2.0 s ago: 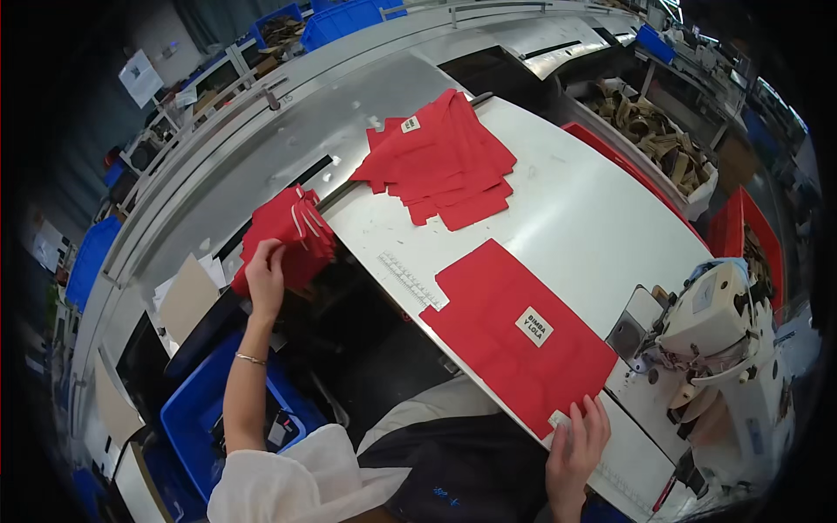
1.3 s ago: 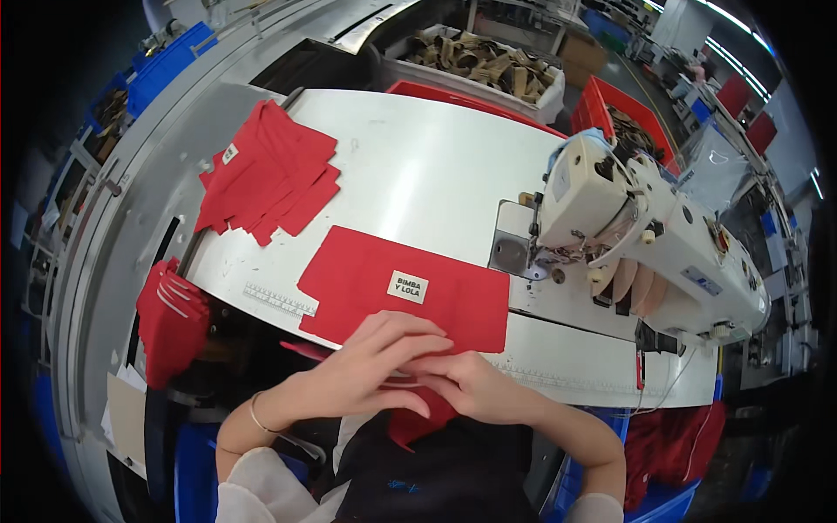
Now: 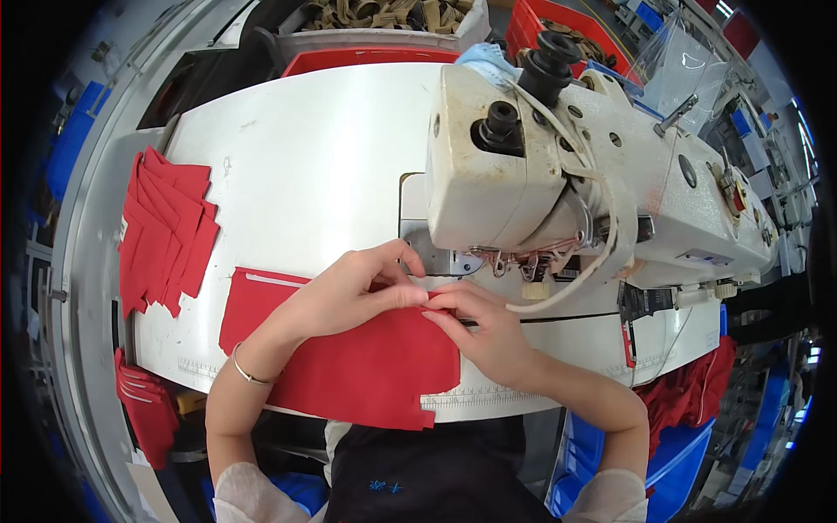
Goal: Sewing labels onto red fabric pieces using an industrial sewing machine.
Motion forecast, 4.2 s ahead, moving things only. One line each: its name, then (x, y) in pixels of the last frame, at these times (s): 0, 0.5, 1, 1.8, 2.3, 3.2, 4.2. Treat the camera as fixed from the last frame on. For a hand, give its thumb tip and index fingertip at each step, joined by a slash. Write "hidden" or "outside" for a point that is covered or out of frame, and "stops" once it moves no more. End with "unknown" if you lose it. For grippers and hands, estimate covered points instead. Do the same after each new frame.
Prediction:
red fabric panel with white strip: (351, 353) (356, 358) (353, 363) (357, 365) (343, 334) (324, 307) (323, 306)
left hand: (417, 295)/(414, 292) (421, 316)/(427, 311) (422, 306)/(424, 301) (427, 315)/(431, 303) (431, 290)/(428, 283) (426, 296)/(423, 292) (427, 295)/(423, 293)
right hand: (434, 319)/(429, 306) (440, 336)/(432, 323) (437, 331)/(429, 319) (441, 316)/(427, 313) (445, 325)/(442, 315) (459, 349)/(446, 326) (468, 345)/(450, 318)

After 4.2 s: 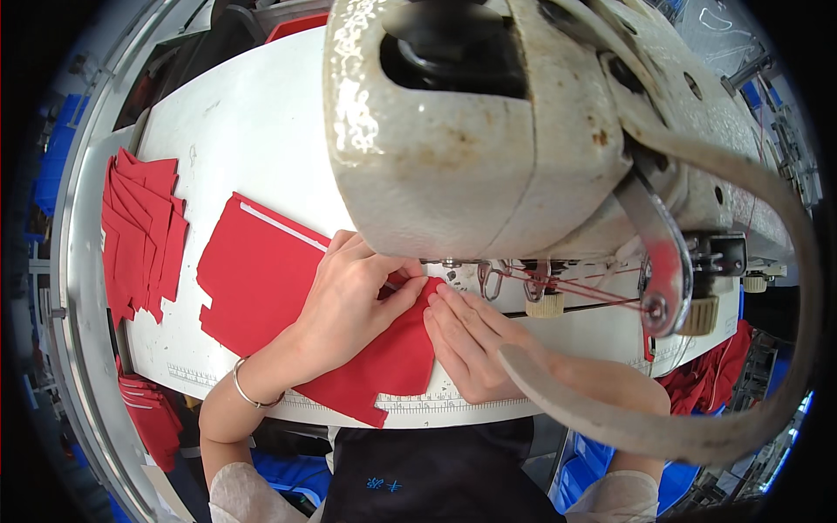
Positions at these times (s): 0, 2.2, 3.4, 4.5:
red fabric panel with white strip: (296, 305) (293, 277) (285, 282) (300, 254)
right hand: (466, 339)/(443, 310) (456, 318)/(440, 296) (461, 315)/(429, 299) (472, 291)/(435, 269)

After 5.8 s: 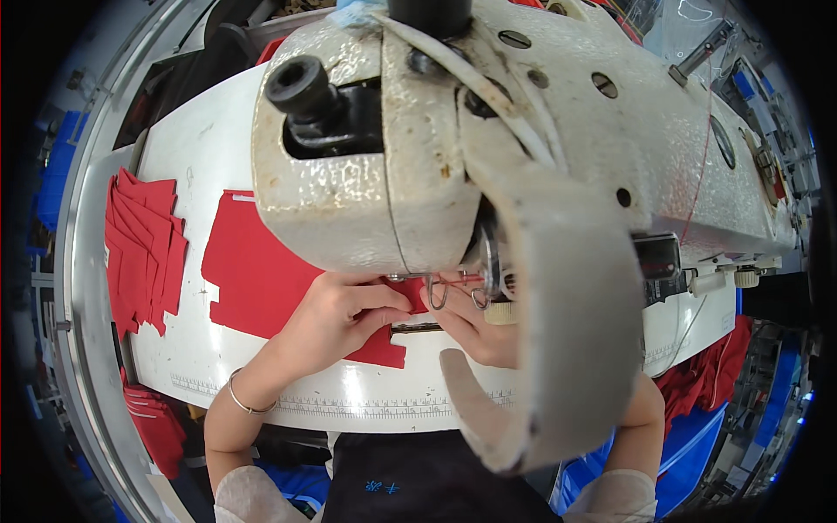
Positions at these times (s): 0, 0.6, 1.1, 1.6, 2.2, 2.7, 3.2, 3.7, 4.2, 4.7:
red fabric panel with white strip: (298, 278) (290, 273) (296, 278) (294, 273) (327, 287) (316, 278) stops
black care label: hidden hidden hidden hidden (594, 260) (586, 246) (462, 379) (431, 377) hidden hidden
black care label: hidden hidden hidden hidden (578, 257) (578, 257) (578, 257) (562, 251) (431, 399) (394, 420)
left hand: (400, 314)/(404, 305) (377, 282)/(384, 258) (401, 294)/(402, 283) (397, 315)/(398, 288) (332, 257)/(341, 234) (422, 415)/(436, 406) (462, 361)/(487, 352) (434, 366)/(458, 367) (427, 380)/(455, 373) (398, 416)/(417, 414)
right hand: (455, 321)/(436, 294) (457, 322)/(438, 297) (463, 329)/(456, 316) (474, 328)/(470, 317) (602, 283)/(602, 255) (593, 253)/(596, 248) (520, 398)/(516, 384) (568, 264)/(566, 251) (447, 439)/(445, 432) (417, 449)/(388, 400)

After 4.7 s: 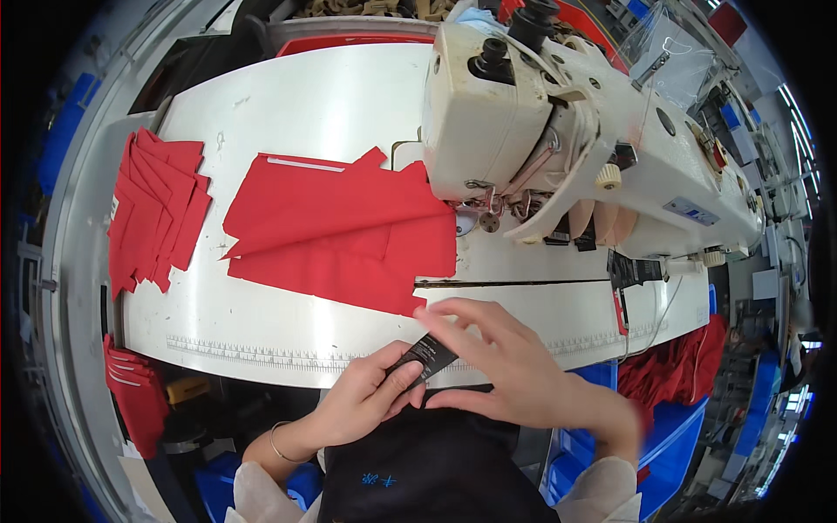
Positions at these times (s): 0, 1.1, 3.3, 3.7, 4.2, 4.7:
red fabric panel with white strip: (343, 233) (343, 233) (301, 249) (313, 252) (308, 260) (309, 252)
left hand: (417, 368)/(432, 370) (420, 358)/(425, 377) (404, 264)/(412, 257) (402, 278)/(414, 268) (408, 281)/(428, 262) (409, 284)/(425, 265)
right hand: (437, 399)/(422, 333) (472, 376)/(462, 348) (444, 296)/(440, 265) (462, 293)/(449, 280) (469, 294)/(474, 291) (468, 295)/(470, 292)

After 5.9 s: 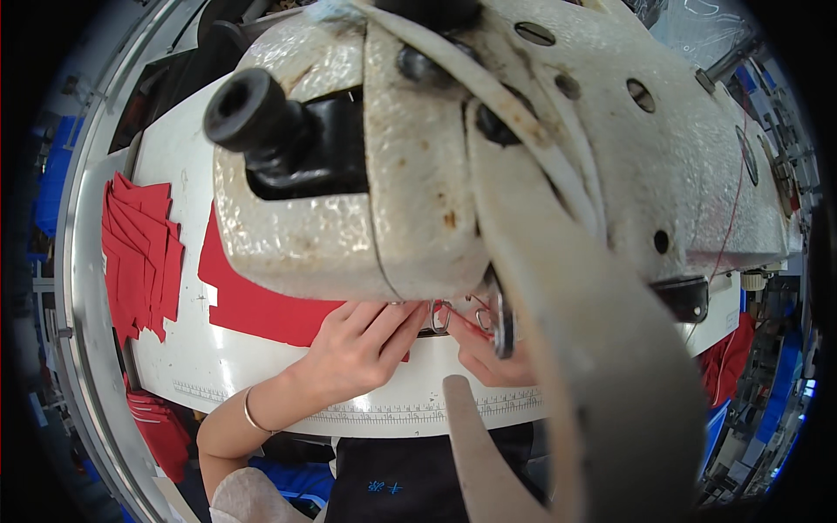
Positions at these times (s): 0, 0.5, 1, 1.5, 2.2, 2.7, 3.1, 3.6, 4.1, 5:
red fabric panel with white strip: (277, 306) (263, 268) (270, 236) (295, 232) (335, 377) (356, 371) (358, 369) (362, 363) (369, 363) (363, 348)
left hand: (392, 339)/(417, 308) (379, 322)/(406, 296) (372, 267)/(393, 255) (314, 209)/(322, 177) (393, 312)/(391, 296) (409, 299)/(405, 274) (411, 298)/(408, 278) (420, 292)/(415, 273) (391, 309)/(399, 292) (389, 284)/(396, 264)
right hand: (475, 343)/(467, 332) (462, 310)/(452, 308) (482, 307)/(477, 289) (460, 313)/(461, 296) (418, 411)/(389, 387) (445, 360)/(420, 339) (450, 344)/(416, 330) (449, 353)/(430, 331) (451, 341)/(426, 311) (459, 335)/(429, 310)

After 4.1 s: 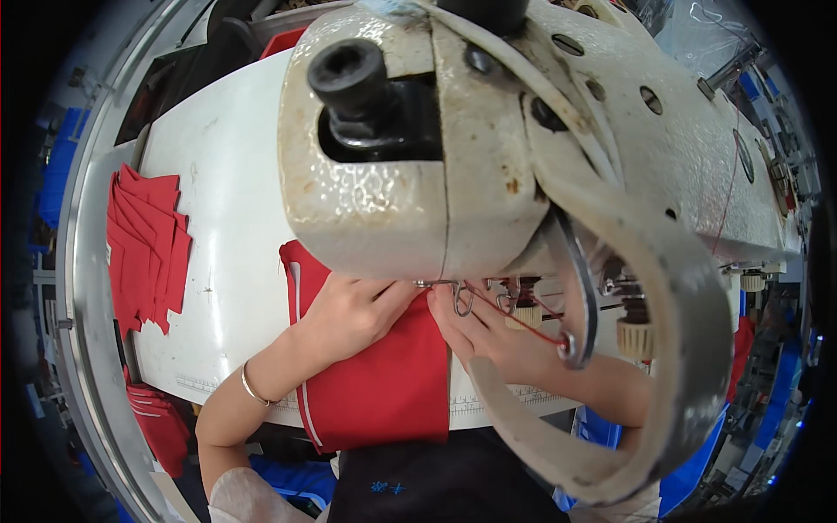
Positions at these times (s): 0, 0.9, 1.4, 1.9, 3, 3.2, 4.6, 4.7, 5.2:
red fabric panel with white strip: (377, 358) (371, 343) (363, 349) (352, 367) (369, 320) (374, 305) (289, 237) (300, 205) (324, 172)
left hand: (400, 305)/(408, 288) (399, 280)/(406, 260) (400, 466)/(404, 457) (366, 470)/(375, 466) (429, 336)/(433, 294) (428, 344)/(432, 304) (383, 280)/(398, 256) (385, 270)/(407, 253) (351, 177)/(367, 138)
right hand: (458, 338)/(435, 308) (466, 333)/(437, 307) (441, 453)/(413, 445) (435, 457)/(402, 451) (475, 432)/(460, 412) (478, 417)/(460, 398) (476, 303)/(462, 292) (483, 312)/(483, 304) (473, 320)/(454, 296)

